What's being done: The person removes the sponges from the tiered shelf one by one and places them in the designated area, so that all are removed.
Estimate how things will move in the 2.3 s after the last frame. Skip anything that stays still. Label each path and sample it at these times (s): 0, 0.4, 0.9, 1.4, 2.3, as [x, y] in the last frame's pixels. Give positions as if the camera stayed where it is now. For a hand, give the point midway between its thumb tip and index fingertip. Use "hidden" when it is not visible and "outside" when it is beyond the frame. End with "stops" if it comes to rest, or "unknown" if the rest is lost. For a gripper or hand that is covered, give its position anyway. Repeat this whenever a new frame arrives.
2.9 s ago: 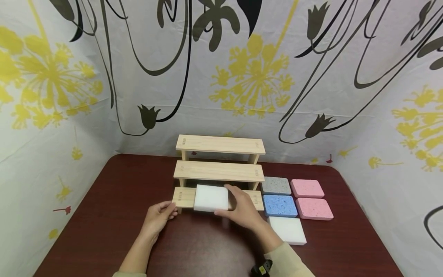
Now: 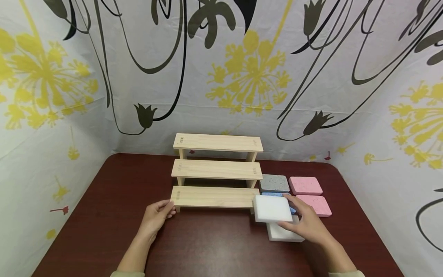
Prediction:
white rectangular sponge: [273, 209] [283, 210] [296, 213] [308, 217] [322, 225]
right hand: [284, 209] [294, 211] [306, 214] [319, 218] [334, 227]

